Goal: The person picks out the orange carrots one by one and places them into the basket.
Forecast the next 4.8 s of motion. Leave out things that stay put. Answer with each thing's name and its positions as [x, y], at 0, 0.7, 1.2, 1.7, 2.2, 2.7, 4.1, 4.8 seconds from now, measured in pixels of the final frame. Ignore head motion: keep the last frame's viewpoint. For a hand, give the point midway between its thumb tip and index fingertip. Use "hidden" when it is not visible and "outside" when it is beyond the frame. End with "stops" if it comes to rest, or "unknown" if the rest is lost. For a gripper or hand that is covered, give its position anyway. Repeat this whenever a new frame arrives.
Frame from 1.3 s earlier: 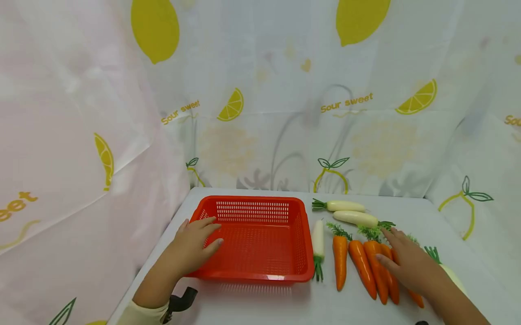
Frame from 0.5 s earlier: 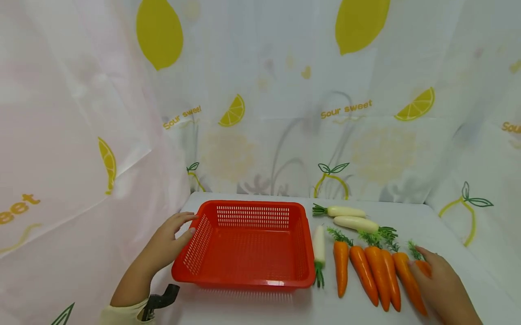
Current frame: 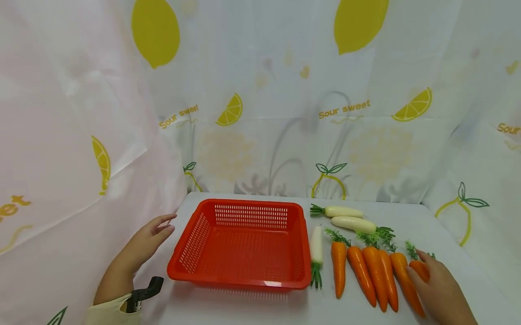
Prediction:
red plastic basket: [243, 246] [243, 246] [244, 246] [251, 248] [256, 251] stops
orange carrot: [422, 274] [422, 274] [422, 274] [422, 274] [421, 277] [420, 278] [420, 277] [408, 270]
left hand: [171, 221] [180, 216] [189, 222] [195, 225] [200, 227] [198, 232] stops
right hand: [410, 259] [406, 265] [407, 271] [410, 278] [413, 282] [416, 288] [416, 277] [409, 265]

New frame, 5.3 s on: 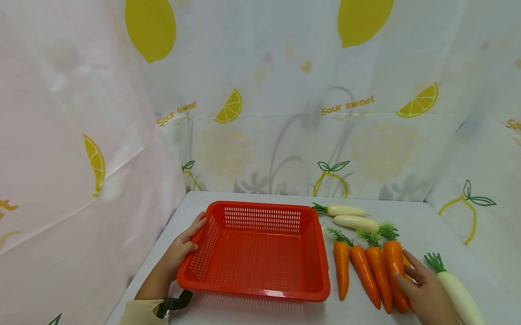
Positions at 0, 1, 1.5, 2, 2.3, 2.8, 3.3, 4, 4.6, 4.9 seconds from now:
orange carrot: [396, 269] [365, 263] [355, 259] [345, 258] [338, 258] [331, 256] [322, 255] [311, 256] [306, 255] [301, 253]
right hand: [394, 260] [361, 253] [350, 252] [341, 252] [333, 253] [326, 250] [318, 250] [307, 252] [301, 251] [296, 250]

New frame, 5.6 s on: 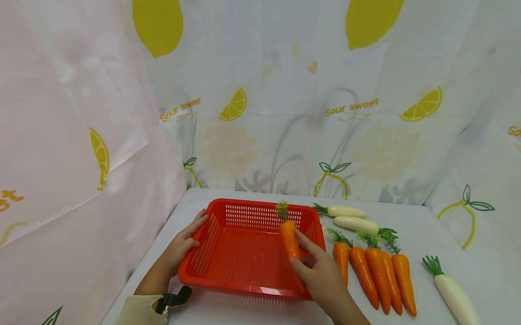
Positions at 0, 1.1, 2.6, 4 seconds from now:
orange carrot: [292, 248] [276, 243] [254, 228] [232, 232]
right hand: [286, 243] [269, 238] [248, 222] [225, 227]

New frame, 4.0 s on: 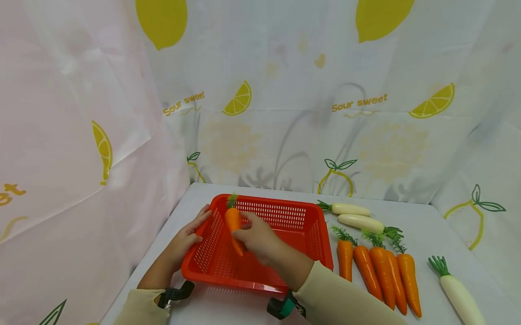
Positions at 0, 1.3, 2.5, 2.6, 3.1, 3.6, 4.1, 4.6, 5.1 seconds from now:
orange carrot: [235, 228] [221, 247] stops
right hand: [229, 223] [215, 240] [214, 244] [215, 245] [214, 248] [228, 257] [240, 265] [263, 253] [284, 247]

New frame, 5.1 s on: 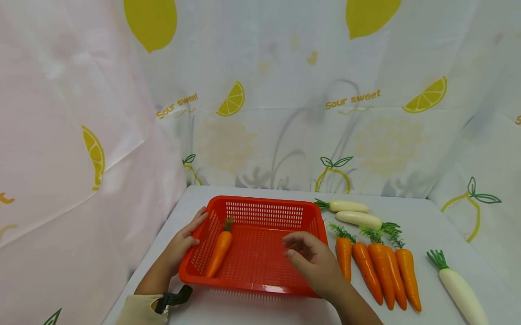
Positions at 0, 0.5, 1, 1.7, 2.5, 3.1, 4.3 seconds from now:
right hand: [281, 247] [305, 240] [320, 238] [340, 238] [357, 243] [375, 242] [399, 253]

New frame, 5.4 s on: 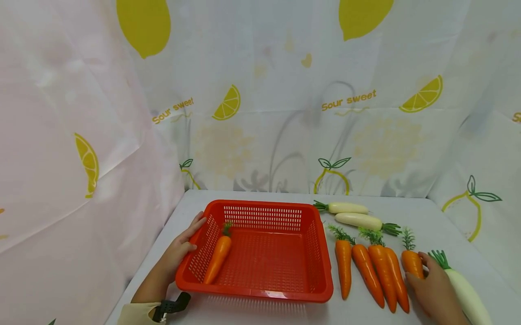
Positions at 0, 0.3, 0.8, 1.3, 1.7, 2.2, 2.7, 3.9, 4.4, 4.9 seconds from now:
orange carrot: [416, 275] [417, 276] [418, 276] [418, 275] [417, 275] [415, 274] [411, 270] [397, 265] [388, 264] [372, 263]
right hand: [411, 266] [414, 268] [416, 267] [418, 264] [418, 263] [418, 262] [415, 258] [399, 246] [388, 245] [370, 247]

